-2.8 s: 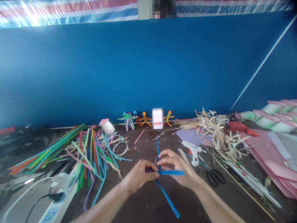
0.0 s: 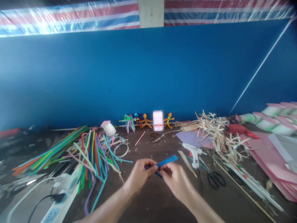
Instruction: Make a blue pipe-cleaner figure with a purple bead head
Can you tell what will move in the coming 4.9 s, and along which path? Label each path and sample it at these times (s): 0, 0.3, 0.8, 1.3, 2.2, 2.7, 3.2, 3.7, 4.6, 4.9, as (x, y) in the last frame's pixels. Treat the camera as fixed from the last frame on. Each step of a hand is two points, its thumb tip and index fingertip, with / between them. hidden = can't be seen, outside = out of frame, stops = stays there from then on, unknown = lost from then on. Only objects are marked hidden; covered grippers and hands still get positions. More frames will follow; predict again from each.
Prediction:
blue pipe-cleaner figure with purple bead: (159, 167) (157, 163) (156, 163) (159, 174) (157, 168) (159, 169) (161, 170) (162, 168) (162, 174) (162, 174)
left hand: (159, 166)/(159, 168) (158, 164)/(159, 163) (155, 164)/(156, 165) (156, 175)/(160, 175) (158, 167)/(156, 170) (159, 169)/(158, 171) (160, 171)/(161, 171) (156, 168)/(160, 161) (159, 174)/(158, 169) (159, 172)/(158, 169)
right hand: (161, 170)/(159, 172) (165, 170)/(161, 170) (168, 176)/(161, 173) (164, 165)/(163, 170) (161, 169)/(157, 162) (162, 170)/(159, 169) (163, 170)/(162, 174) (163, 166)/(159, 169) (161, 173)/(159, 170) (162, 173)/(160, 171)

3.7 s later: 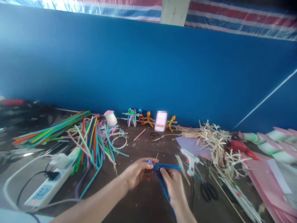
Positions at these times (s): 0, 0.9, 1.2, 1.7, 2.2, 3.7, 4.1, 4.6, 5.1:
blue pipe-cleaner figure with purple bead: (159, 169) (158, 175) (158, 175) (158, 176) (160, 174) (158, 182) (157, 170) stops
left hand: (153, 167)/(157, 161) (155, 174)/(155, 169) (156, 172)/(155, 169) (157, 172)/(156, 170) (159, 174)/(159, 171) (154, 183)/(157, 181) (156, 170)/(155, 171) (156, 169)/(157, 169) (156, 171)/(158, 171)
right hand: (160, 167)/(156, 170) (158, 173)/(155, 170) (158, 173)/(156, 171) (159, 176)/(156, 174) (160, 173)/(158, 174) (160, 175)/(159, 183) (161, 168)/(155, 168) (160, 171)/(155, 172) (159, 172)/(154, 173)

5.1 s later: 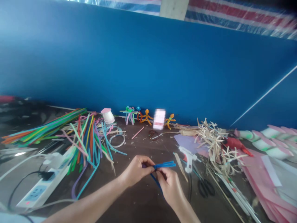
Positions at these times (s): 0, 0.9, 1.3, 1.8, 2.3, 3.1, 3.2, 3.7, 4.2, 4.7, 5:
blue pipe-cleaner figure with purple bead: (155, 168) (155, 169) (154, 168) (151, 166) (150, 168) (154, 182) (154, 178) (152, 169) (152, 169) (152, 171) (153, 172)
left hand: (155, 169)/(156, 169) (154, 167)/(155, 167) (153, 168)/(153, 166) (150, 165)/(152, 166) (148, 167)/(150, 168) (152, 181)/(154, 182) (153, 176)/(153, 178) (152, 167)/(151, 171) (152, 168)/(152, 171) (153, 172)/(153, 169) (151, 173)/(151, 166)
right hand: (157, 170)/(152, 171) (157, 167)/(156, 170) (168, 164)/(165, 163) (156, 176)/(154, 171) (159, 177)/(154, 178) (158, 173)/(155, 177) (158, 172)/(155, 177) (154, 172)/(151, 169) (153, 171)/(150, 173) (154, 171)/(151, 173) (153, 172)/(151, 167)

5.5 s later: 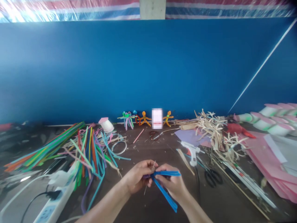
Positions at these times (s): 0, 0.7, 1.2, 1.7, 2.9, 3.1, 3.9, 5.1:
blue pipe-cleaner figure with purple bead: (157, 176) (158, 180) (159, 172) (158, 170) (159, 171) (160, 170) (159, 168) (157, 167)
right hand: (156, 175)/(157, 174) (157, 177)/(158, 180) (158, 173)/(160, 176) (164, 181)/(160, 181) (167, 167)/(162, 164) (165, 169)/(160, 166) (162, 170)/(159, 171) (174, 174)/(173, 167)

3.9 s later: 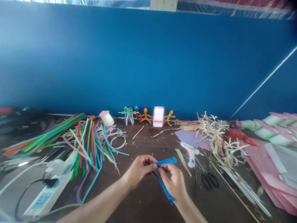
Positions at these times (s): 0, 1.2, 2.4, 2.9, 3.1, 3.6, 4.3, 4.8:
blue pipe-cleaner figure with purple bead: (158, 166) (155, 165) (156, 175) (157, 178) (157, 177) (156, 177) (156, 174) (156, 171)
left hand: (159, 166)/(157, 165) (153, 162)/(153, 164) (155, 171)/(156, 172) (154, 175)/(155, 176) (154, 177)/(156, 176) (154, 176)/(155, 176) (153, 173)/(156, 173) (152, 171)/(156, 172)
right hand: (160, 169)/(157, 170) (173, 174)/(172, 167) (158, 179)/(152, 176) (158, 178)/(155, 175) (159, 177)/(157, 177) (158, 176)/(158, 178) (159, 174)/(159, 172) (157, 172)/(158, 173)

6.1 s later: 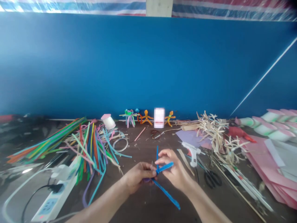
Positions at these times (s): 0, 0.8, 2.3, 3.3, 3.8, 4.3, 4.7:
blue pipe-cleaner figure with purple bead: (157, 173) (156, 169) (156, 167) (158, 178) (160, 180) (159, 175) (158, 173)
left hand: (157, 173)/(157, 174) (156, 167)/(155, 170) (155, 166)/(158, 165) (156, 177)/(159, 178) (158, 180)/(160, 180) (157, 174)/(159, 174) (158, 171)/(159, 172)
right hand: (163, 167)/(156, 165) (162, 166)/(158, 167) (161, 171)/(157, 172) (164, 174)/(163, 177) (161, 172)/(162, 177) (161, 169)/(164, 177) (160, 171)/(160, 178)

